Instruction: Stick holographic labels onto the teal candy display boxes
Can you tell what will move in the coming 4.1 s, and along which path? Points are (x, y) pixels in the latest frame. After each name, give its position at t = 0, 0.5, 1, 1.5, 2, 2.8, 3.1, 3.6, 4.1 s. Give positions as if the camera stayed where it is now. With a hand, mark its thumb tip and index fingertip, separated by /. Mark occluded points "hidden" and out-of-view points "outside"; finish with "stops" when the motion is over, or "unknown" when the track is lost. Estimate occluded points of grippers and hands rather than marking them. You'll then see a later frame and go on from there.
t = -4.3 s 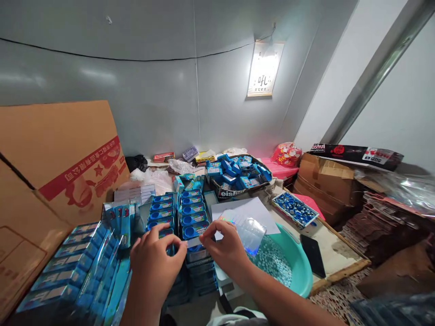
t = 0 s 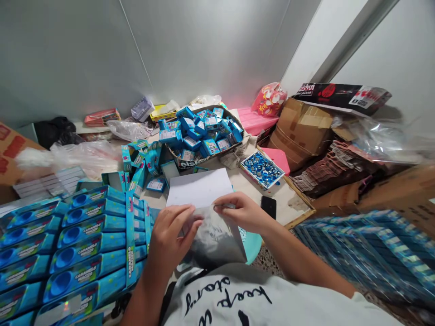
holographic label sheet: (214, 237) (213, 236) (211, 235) (195, 204) (206, 213) stops
holographic label strip: hidden hidden hidden outside outside outside outside (49, 292) (52, 295)
left hand: (196, 223)/(197, 210) (193, 220)/(194, 199) (199, 241)/(202, 233) outside outside outside outside (29, 291)/(51, 248) (25, 300)/(53, 262)
right hand: (214, 210)/(212, 215) (212, 213)/(210, 217) (212, 216)/(211, 220) (212, 192)/(211, 192) outside unknown

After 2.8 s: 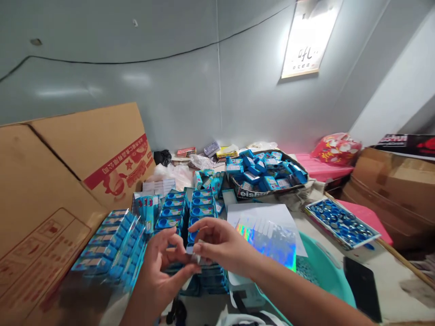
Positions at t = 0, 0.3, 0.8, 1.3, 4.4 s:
holographic label sheet: (271, 241) (271, 241) (271, 241) (271, 241) (199, 290)
holographic label strip: (194, 256) (191, 237) (193, 232) (192, 235) hidden
left hand: (194, 260)/(175, 230) (183, 235)/(172, 206) (188, 226)/(189, 211) (183, 231)/(191, 219) (174, 289)/(171, 266)
right hand: (191, 250)/(189, 233) (195, 229)/(200, 229) (204, 225)/(202, 229) (203, 230)/(200, 228) (214, 275)/(217, 279)

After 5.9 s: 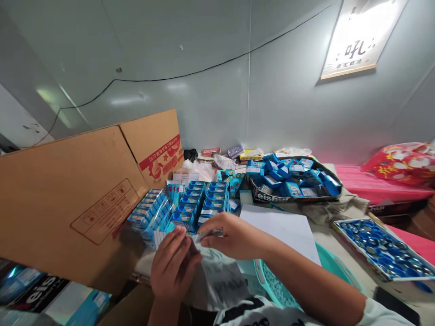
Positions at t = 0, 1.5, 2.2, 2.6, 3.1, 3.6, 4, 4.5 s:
holographic label sheet: (211, 276) (287, 227) stops
teal candy display box: (214, 201) (214, 201) (221, 207) (225, 208) (227, 208) (234, 198) stops
holographic label strip: hidden (202, 245) (216, 248) (217, 247) (208, 234) (220, 229) (222, 208) (221, 201)
left hand: (195, 251)/(191, 240) (205, 243)/(195, 234) (217, 249)/(211, 234) (219, 246)/(211, 233) (209, 231)/(193, 219) (219, 229)/(208, 211) (218, 212)/(218, 213) (215, 197)/(216, 203)
right hand: (201, 242)/(201, 249) (229, 227)/(226, 234) (234, 222)/(230, 225) (240, 223)/(233, 226) (245, 211)/(237, 215) (226, 223)/(220, 214) (228, 200)/(227, 205) (228, 195)/(228, 198)

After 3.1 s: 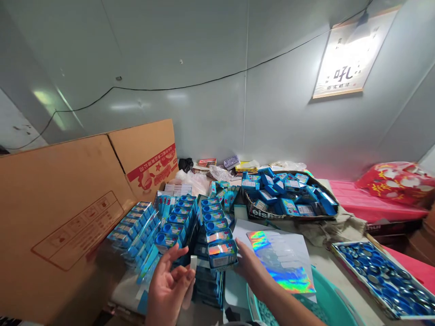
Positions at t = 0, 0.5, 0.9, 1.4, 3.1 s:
holographic label strip: (192, 269) (205, 266) (211, 236) (211, 223) (211, 230)
left hand: (193, 266)/(178, 247) (205, 264)/(193, 239) (205, 240)/(206, 240) (205, 218)/(206, 225) (204, 228)/(206, 233)
right hand: (238, 237)/(230, 239) (212, 261)/(206, 247) (217, 228)/(216, 233) (220, 217)/(220, 220) (220, 224)/(225, 216)

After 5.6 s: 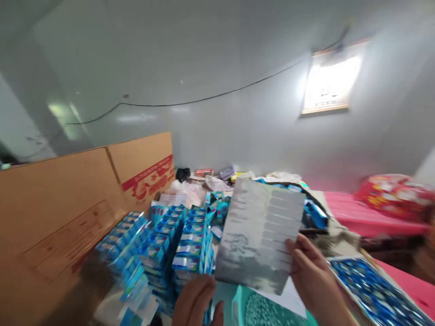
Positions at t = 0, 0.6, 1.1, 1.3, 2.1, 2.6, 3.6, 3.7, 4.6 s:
holographic label sheet: (260, 235) (281, 270) (293, 315) (295, 292) outside (265, 310) (246, 276) (240, 277) (236, 273)
holographic label strip: hidden hidden hidden hidden hidden hidden (158, 280) (162, 276) (165, 296)
left hand: (217, 291)/(213, 272) (239, 272)/(224, 244) (275, 275)/(277, 266) (266, 254)/(270, 250) (265, 304)/(285, 306) outside (164, 276)/(158, 257) (169, 277)/(163, 262) (169, 292)/(154, 273)
right hand: (290, 241)/(290, 234) (310, 294)/(301, 274) (320, 311)/(304, 289) outside/(347, 324) outside/(307, 315) (299, 306)/(291, 288) (281, 275)/(288, 259) (272, 269)/(272, 252) (184, 291)/(181, 299)

